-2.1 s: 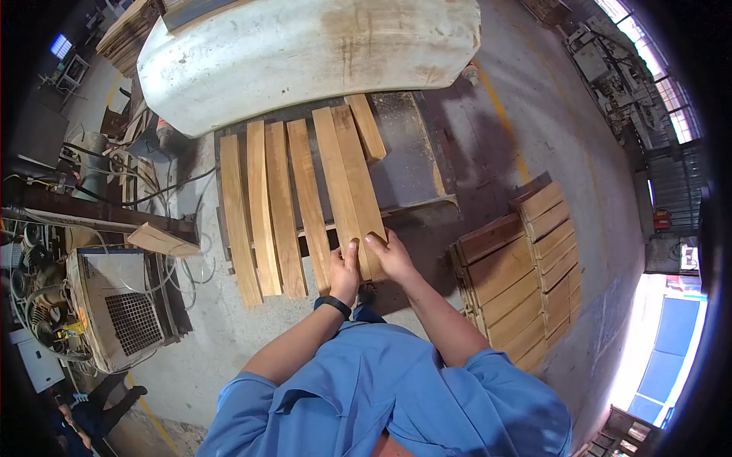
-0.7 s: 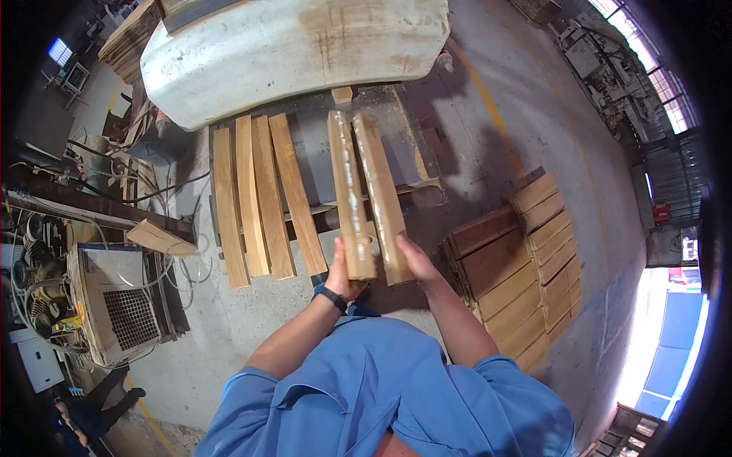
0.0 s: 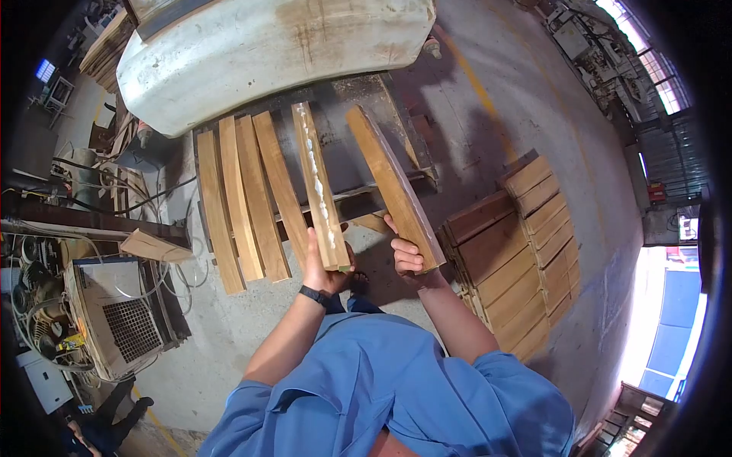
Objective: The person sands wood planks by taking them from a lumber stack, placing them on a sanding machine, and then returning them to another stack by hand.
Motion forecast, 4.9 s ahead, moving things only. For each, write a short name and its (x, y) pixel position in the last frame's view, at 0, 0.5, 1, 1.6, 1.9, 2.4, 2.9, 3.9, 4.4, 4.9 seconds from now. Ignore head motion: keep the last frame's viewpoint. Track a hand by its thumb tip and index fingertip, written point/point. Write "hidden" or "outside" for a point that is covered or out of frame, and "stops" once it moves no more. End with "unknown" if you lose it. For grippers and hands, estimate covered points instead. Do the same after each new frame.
wooden plank: (396, 186) (372, 162) (354, 143) (313, 112) (283, 98) (265, 98) (265, 98) (265, 98) hidden hidden
wooden plank: (320, 186) (324, 162) (329, 153) (292, 121) (266, 107) (247, 105) (247, 105) (247, 105) hidden hidden
wooden plank: (281, 189) (281, 189) (281, 189) (281, 189) (281, 189) (281, 189) (296, 184) (280, 179) (255, 174) (224, 116)
wooden plank: (260, 199) (260, 199) (260, 199) (260, 199) (260, 199) (260, 199) (260, 199) (260, 199) (260, 199) (256, 162)
left hand: (311, 227)/(346, 226) (332, 218)/(333, 218) (344, 218)/(337, 214) (317, 225)/(312, 213) (273, 237)/(270, 226) (273, 250)/(268, 238) (327, 234)/(308, 225) (312, 258)/(296, 239) (290, 274)/(270, 240) (274, 237)/(264, 209)
right hand: (418, 228)/(387, 217) (386, 216)/(384, 215) (366, 209)/(391, 185) (342, 210)/(337, 177) (313, 168)/(316, 132) (308, 182)/(324, 166) (328, 269)/(338, 239) (322, 259)/(324, 237) (317, 250)/(329, 201) (293, 181)/(300, 150)

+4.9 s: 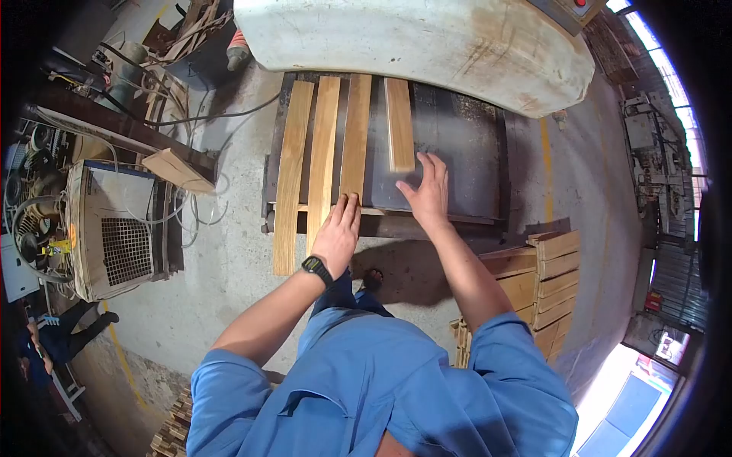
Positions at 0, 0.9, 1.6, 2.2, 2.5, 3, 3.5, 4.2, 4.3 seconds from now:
wooden plank: (355, 143) (421, 216) (465, 173) (452, 130) stops
wooden plank: (323, 163) (323, 163) (321, 173) (347, 184) (372, 177) (405, 198) (413, 194) (423, 159) (423, 153)
wooden plank: (291, 175) (291, 175) (291, 175) (291, 175) (291, 175) (292, 174) (324, 181) (342, 149) (345, 139)
left hand: (354, 235)/(356, 203) (343, 276)/(342, 267) (314, 258)/(319, 254) (340, 280)/(318, 264) (362, 286)/(352, 266) (293, 262)/(270, 236) (306, 254)/(339, 244) (345, 245)/(355, 205) (341, 221)/(352, 183)
right hand: (398, 187)/(418, 159) (449, 276)/(430, 279) (448, 249)/(472, 227) (365, 211)/(373, 203) (362, 228)/(361, 220) (411, 255)/(413, 248) (415, 250)/(422, 238) (420, 246)/(427, 202) (423, 225)/(436, 177)

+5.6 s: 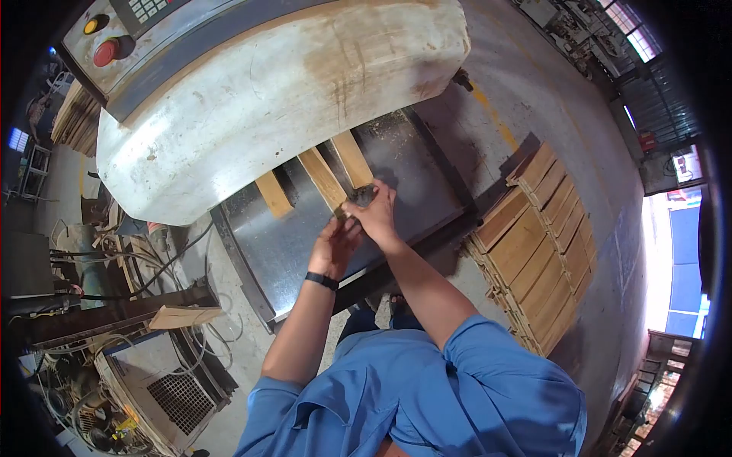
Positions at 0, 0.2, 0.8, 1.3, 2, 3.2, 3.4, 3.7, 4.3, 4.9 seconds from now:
wooden plank: (352, 159) (353, 156) (390, 133) hidden hidden hidden hidden hidden hidden hidden
wooden plank: (324, 179) (328, 177) (318, 172) (357, 155) hidden hidden hidden hidden hidden hidden
left hand: (334, 218)/(347, 218) (332, 209)/(345, 205) (302, 198)/(313, 192) (398, 163)/(384, 160) (457, 122)/(459, 123) (429, 29)/(427, 34) (400, 5)/(397, 9) outside outside outside
right hand: (348, 203)/(377, 178) (362, 176)/(365, 167) (435, 146)/(426, 141) (552, 217)/(549, 215) (542, 132)/(541, 134) outside (446, 2)/(447, 5) outside outside outside

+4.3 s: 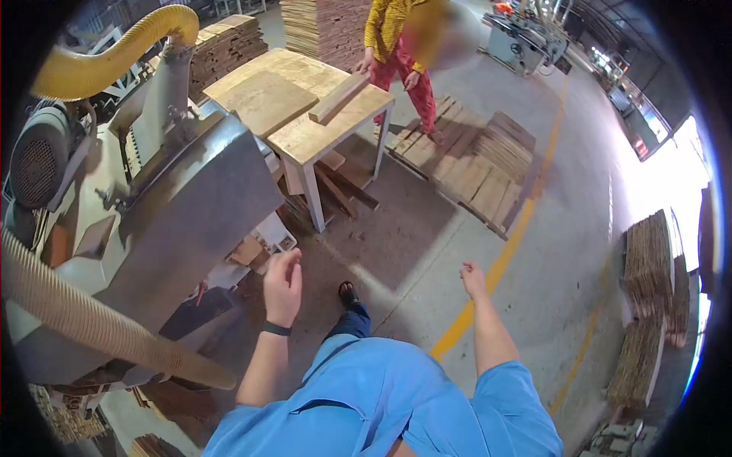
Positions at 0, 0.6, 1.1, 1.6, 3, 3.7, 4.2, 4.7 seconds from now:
wooden plank: hidden hidden hidden hidden (245, 81) (232, 107) (239, 106) (245, 105)
wooden plank: (340, 97) (340, 97) (338, 83) (339, 83) (300, 76) stops
left hand: (295, 266)/(297, 254) (244, 105)/(244, 96) (231, 111)/(228, 107) (224, 119)/(217, 120) (229, 109)/(224, 109) stops
right hand: (460, 272)/(462, 265) (410, 210)/(410, 208) (355, 85)/(347, 79) (354, 84)/(343, 80) (315, 92)/(304, 88) (247, 118)/(238, 119) (258, 111)/(248, 110) (273, 102)/(261, 101)

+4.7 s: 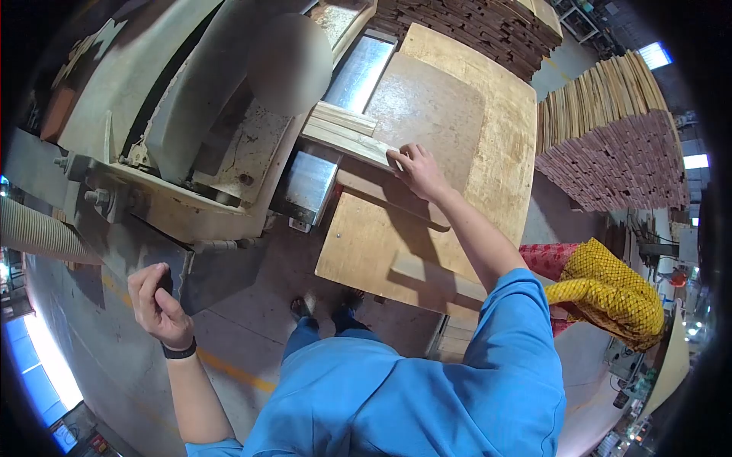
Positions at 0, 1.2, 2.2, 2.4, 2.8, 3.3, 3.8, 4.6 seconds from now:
wooden plank: (352, 143) (428, 238) (407, 244) (408, 255) stops
wooden plank: (344, 119) (344, 119) (344, 119) (344, 119) (392, 146) (438, 193) (420, 188) (435, 248)
wooden plank: hidden hidden hidden hidden hidden (358, 104) (358, 104) (348, 91)
right hand: (400, 173)/(392, 154) (470, 265)/(451, 267) (453, 278)/(456, 258) (440, 206)/(442, 183) (437, 180)/(432, 157) (481, 224)/(459, 230) (469, 245)/(476, 210) (375, 108)/(369, 90)

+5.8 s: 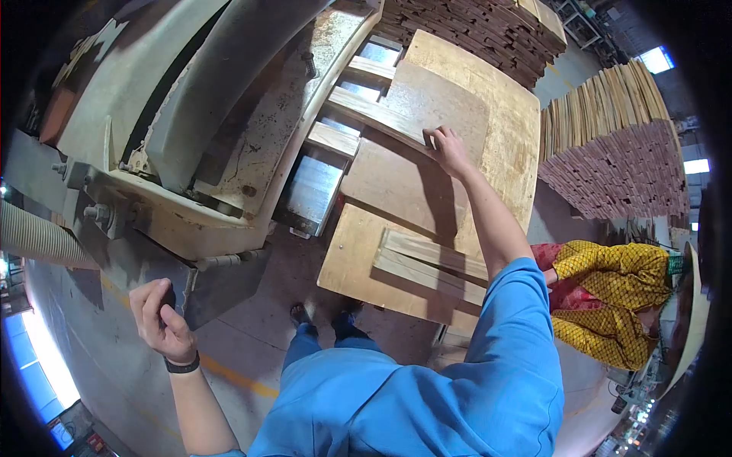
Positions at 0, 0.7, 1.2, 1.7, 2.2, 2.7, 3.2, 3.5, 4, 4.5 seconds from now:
wooden plank: (383, 120) (465, 203) (455, 207) (447, 229) (412, 229) hidden hidden hidden hidden hidden
left hand: (164, 303)/(163, 282) (160, 305)/(161, 283) (161, 305)/(164, 287) (176, 387)/(167, 382) (186, 428)/(183, 423) (167, 411)/(169, 411) (120, 362)/(121, 361) (67, 318)/(69, 318) (68, 275)/(70, 277) (50, 216)/(52, 215)
right hand: (432, 151)/(427, 132) (493, 244)/(477, 247) (478, 239)/(470, 244) (431, 283)/(450, 270) (299, 377)/(304, 371) (153, 319)/(155, 312) (94, 287)/(97, 282) (113, 262)/(118, 260) (67, 203)/(70, 199) (53, 179)/(55, 177)

